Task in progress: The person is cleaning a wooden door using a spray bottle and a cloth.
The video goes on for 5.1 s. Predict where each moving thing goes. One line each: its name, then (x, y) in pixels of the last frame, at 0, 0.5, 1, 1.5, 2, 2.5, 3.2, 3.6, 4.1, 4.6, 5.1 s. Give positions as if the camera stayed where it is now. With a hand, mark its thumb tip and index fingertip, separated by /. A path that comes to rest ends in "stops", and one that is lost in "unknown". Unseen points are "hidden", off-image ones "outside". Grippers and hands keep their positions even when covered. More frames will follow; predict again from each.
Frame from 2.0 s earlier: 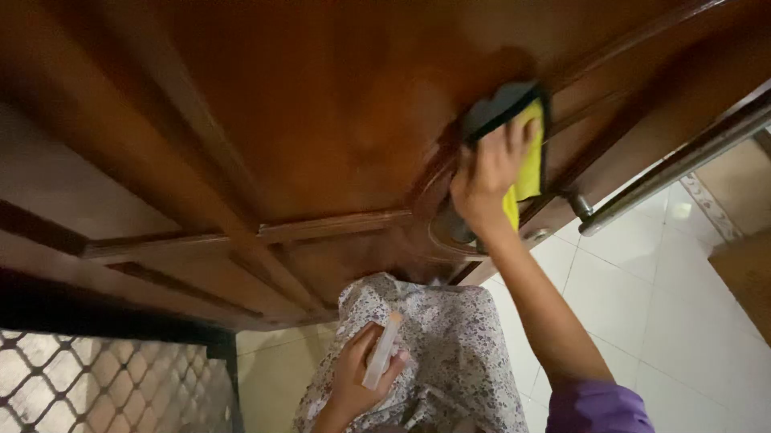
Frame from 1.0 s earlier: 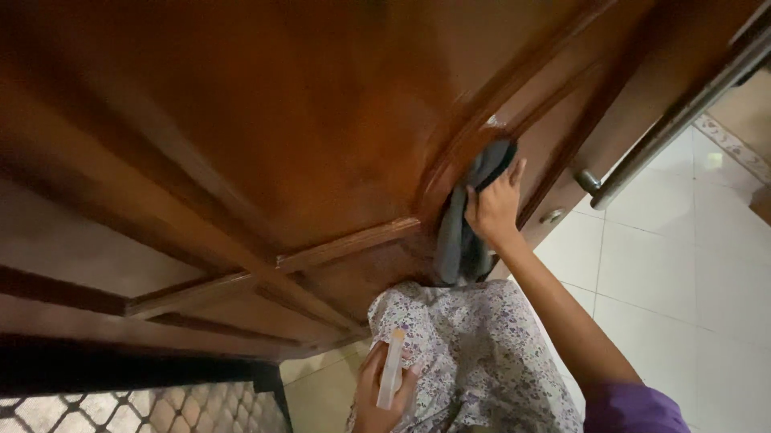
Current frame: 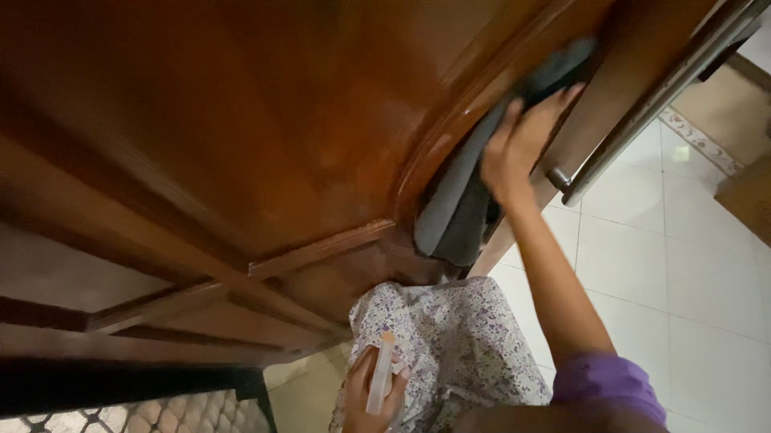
gray and yellow cloth: (479, 162) (508, 150) (486, 228) (496, 294) (491, 302) (431, 254) (348, 224) (322, 250) (330, 231) (355, 218) (371, 216)
clear spray bottle with orange nozzle: (381, 378) (386, 375) (393, 361) (331, 300) (324, 280) (334, 331) (328, 374) (333, 374) (333, 372) (344, 366) (352, 366)
left hand: (403, 367)/(394, 362) (410, 364)/(401, 360) (417, 352)/(407, 342) (356, 278)/(340, 276) (349, 259)/(334, 264) (360, 311)/(343, 306) (354, 353)/(338, 349) (358, 356)/(342, 350) (355, 356)/(342, 351) (367, 350)/(355, 351) (374, 353)/(360, 359)
right hand: (517, 105)/(565, 85) (538, 109)/(586, 94) (500, 223)/(516, 203) (522, 277)/(519, 269) (513, 291)/(510, 282) (442, 246)/(440, 241) (342, 202)/(357, 192) (307, 233)/(313, 220) (318, 209)/(332, 196) (344, 189)/(374, 178) (370, 182)/(386, 147)

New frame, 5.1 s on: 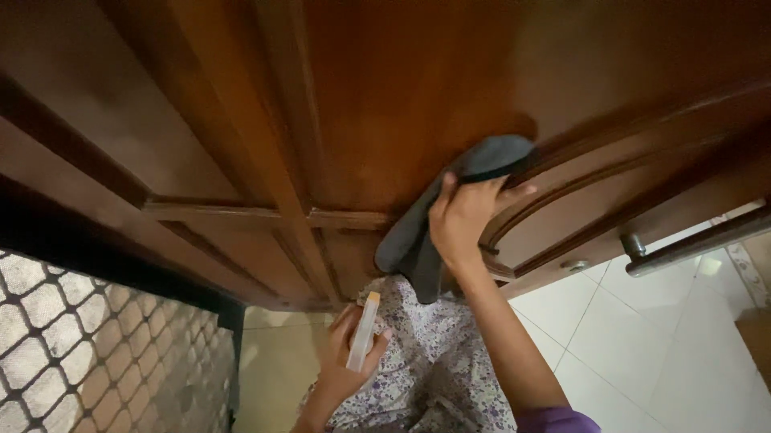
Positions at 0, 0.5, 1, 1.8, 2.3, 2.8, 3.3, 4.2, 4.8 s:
gray and yellow cloth: (437, 207) (464, 183) (453, 153) (351, 123) (359, 196) (347, 233) (372, 248) (397, 247) (394, 248)
clear spray bottle with orange nozzle: (364, 336) (360, 337) (357, 337) (348, 340) (331, 335) (334, 338) (319, 337) (335, 333) (331, 331)
left hand: (388, 331)/(372, 332) (384, 332)/(372, 324) (382, 333)/(369, 326) (370, 337)/(358, 328) (355, 327)/(342, 320) (357, 330)/(346, 323) (345, 325)/(332, 319) (361, 325)/(349, 320) (359, 322)/(346, 314)
right hand: (450, 176)/(480, 150) (502, 149)/(552, 136) (464, 115)/(528, 96) (257, 8)/outside (318, 171)/(305, 148) (348, 233)/(323, 214) (387, 247)/(363, 225) (419, 259)/(409, 232) (400, 273)/(396, 239)

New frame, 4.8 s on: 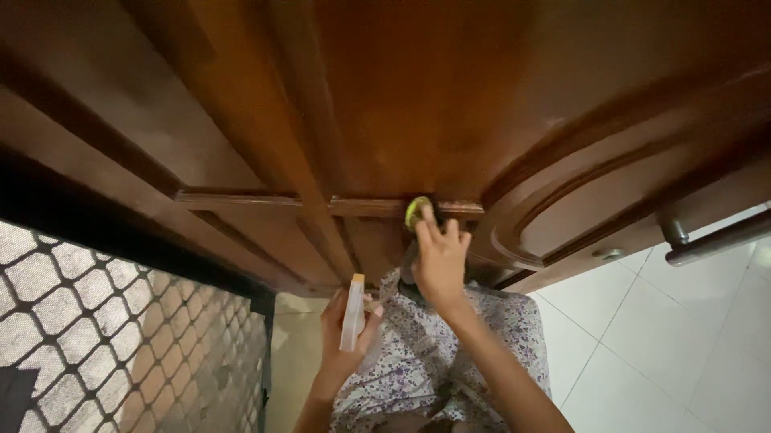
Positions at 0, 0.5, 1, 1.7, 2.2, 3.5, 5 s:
gray and yellow cloth: (417, 238) (395, 231) (469, 242) (486, 196) (470, 211) (401, 198) (362, 154)
clear spray bottle with orange nozzle: (353, 316) (353, 321) (367, 322) (365, 325) (362, 323) (351, 325) (341, 327)
left hand: (380, 309)/(368, 301) (378, 313)/(366, 303) (393, 315)/(382, 306) (392, 319)/(381, 310) (387, 316)/(376, 310) (377, 318)/(366, 306) (367, 317)/(354, 308)
right hand: (422, 263)/(419, 229) (400, 262)/(393, 225) (499, 221)/(503, 207) (472, 170)/(506, 149) (456, 198)/(469, 192) (372, 192)/(368, 168) (325, 112)/(314, 75)

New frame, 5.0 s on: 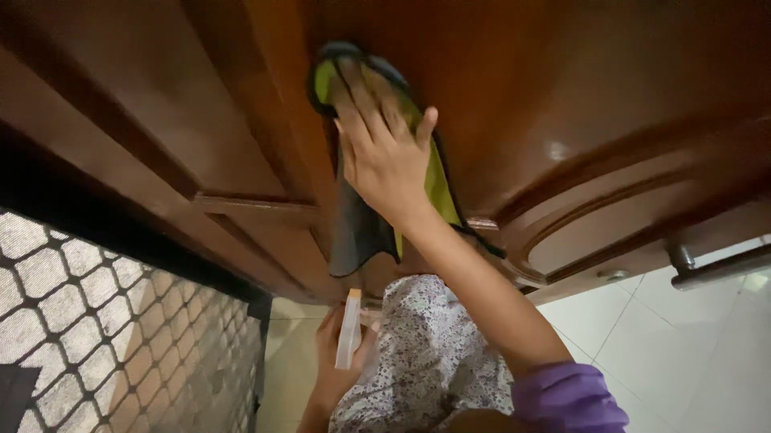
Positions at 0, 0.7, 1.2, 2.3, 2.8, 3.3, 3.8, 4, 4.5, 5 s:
gray and yellow cloth: (383, 162) (544, 139) (626, 160) (656, 183) (635, 188) (527, 225) (486, 259) (482, 260) (451, 253) (399, 254)
clear spray bottle with orange nozzle: (349, 333) (367, 333) (380, 331) (384, 334) (380, 334) (372, 338) (382, 339) (390, 340) (383, 344) (356, 347)
left hand: (376, 325)/(363, 314) (394, 325)/(383, 318) (408, 325)/(398, 316) (409, 333)/(398, 323) (408, 332)/(397, 320) (399, 335)/(387, 320) (409, 334)/(399, 325) (415, 337)/(408, 325) (412, 340)/(400, 330) (382, 339)/(369, 330)
right hand: (349, 120)/(341, 84) (618, 14)/outside outside outside (726, 112)/outside (531, 190)/(590, 168) (476, 251)/(475, 226) (473, 257)/(473, 230) (446, 263)/(442, 235) (375, 260)/(362, 230)

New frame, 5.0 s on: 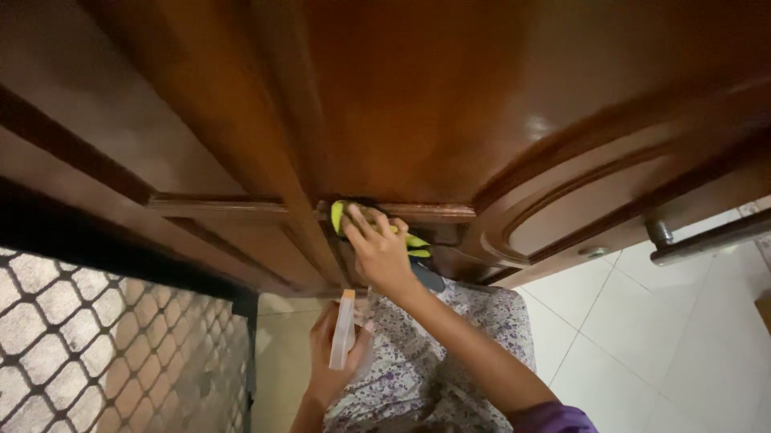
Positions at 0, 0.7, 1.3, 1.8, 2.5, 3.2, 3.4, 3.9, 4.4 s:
gray and yellow cloth: (383, 238) (388, 234) (476, 242) (583, 211) (646, 176) (644, 189) (640, 193) (657, 197) (533, 245)
clear spray bottle with orange nozzle: (343, 333) (344, 334) (367, 336) (372, 336) (372, 334) (377, 332) (375, 332) (379, 333) (386, 331)
left hand: (369, 323)/(356, 315) (370, 324)/(358, 319) (395, 327)/(385, 319) (401, 331)/(392, 319) (398, 329)/(388, 318) (405, 328)/(394, 315) (402, 328)/(393, 318) (407, 328)/(398, 315) (414, 325)/(405, 316)
right hand: (359, 246)/(343, 216) (396, 246)/(384, 218) (517, 231)/(519, 212) (537, 184)/(581, 159) (709, 95)/outside (720, 131)/outside (686, 153)/(746, 148) (684, 156)/(752, 148) (509, 224)/(529, 200)

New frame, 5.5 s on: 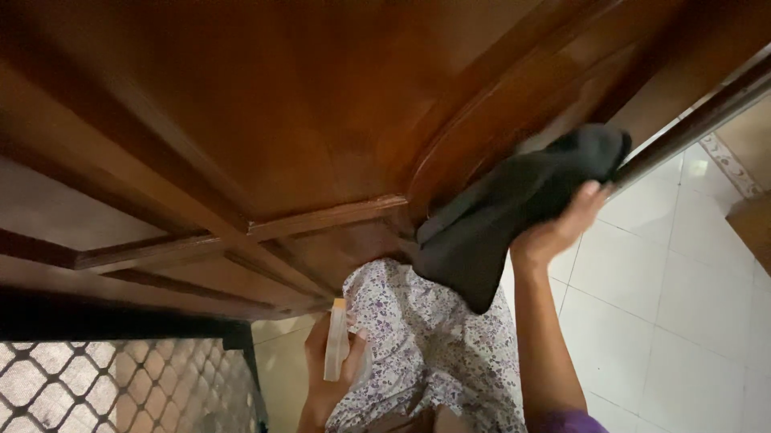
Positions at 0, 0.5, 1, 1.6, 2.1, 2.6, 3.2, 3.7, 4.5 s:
gray and yellow cloth: (512, 204) (523, 184) (548, 171) (568, 146) (510, 194) (459, 242) (448, 256) (441, 255) (433, 232)
right hand: (594, 190)/(608, 177) (491, 157)/(502, 144) (535, 139)/(592, 125) (602, 75)/(666, 56) (524, 160)/(563, 154) (485, 209)/(505, 209) (480, 225)/(496, 224) (464, 234)/(472, 233) (412, 238)/(419, 220)

